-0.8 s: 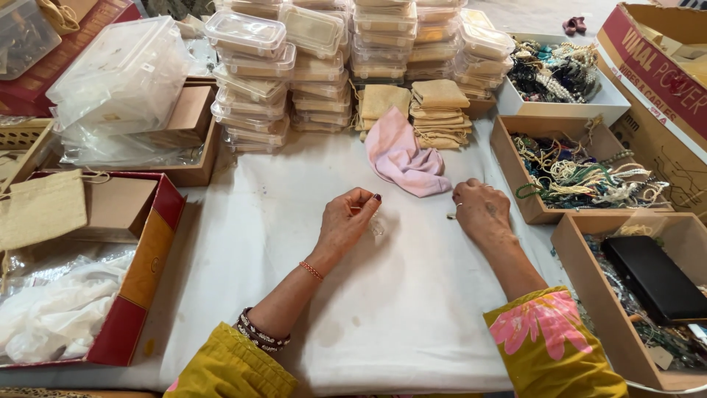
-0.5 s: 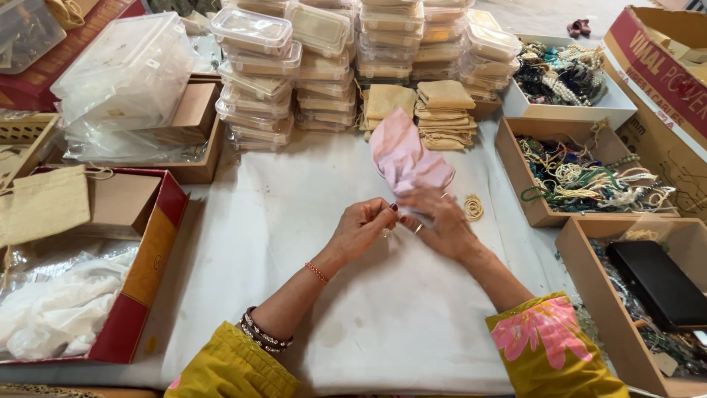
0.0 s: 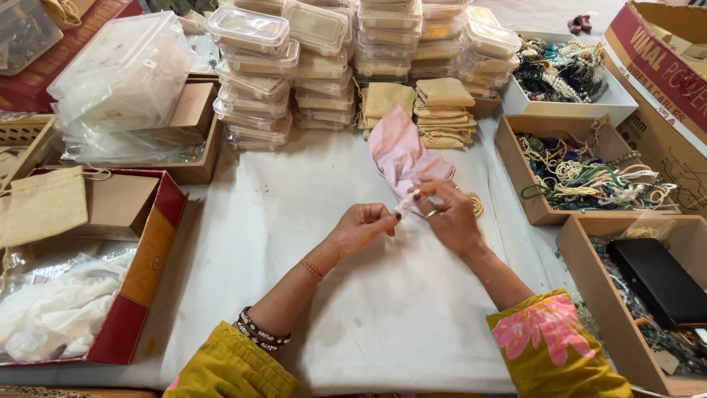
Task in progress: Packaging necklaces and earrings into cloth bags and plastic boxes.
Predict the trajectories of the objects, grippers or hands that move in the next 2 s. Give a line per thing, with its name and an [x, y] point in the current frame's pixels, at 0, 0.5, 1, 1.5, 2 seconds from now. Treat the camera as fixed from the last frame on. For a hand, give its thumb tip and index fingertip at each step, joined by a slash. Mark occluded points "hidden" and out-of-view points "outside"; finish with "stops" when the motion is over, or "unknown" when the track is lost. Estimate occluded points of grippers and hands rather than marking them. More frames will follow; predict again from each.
clear beaded jewelry strand: [399, 214] [404, 201] [401, 199] [401, 207] [390, 230]
left hand: [394, 219]/[391, 232] [384, 205]/[388, 185] [374, 192]/[381, 181] [377, 194]/[388, 189] [379, 205]/[382, 203]
right hand: [414, 204]/[413, 197] [439, 181]/[432, 187] [440, 181]/[425, 193] [432, 186]/[421, 205] [407, 209]/[409, 204]

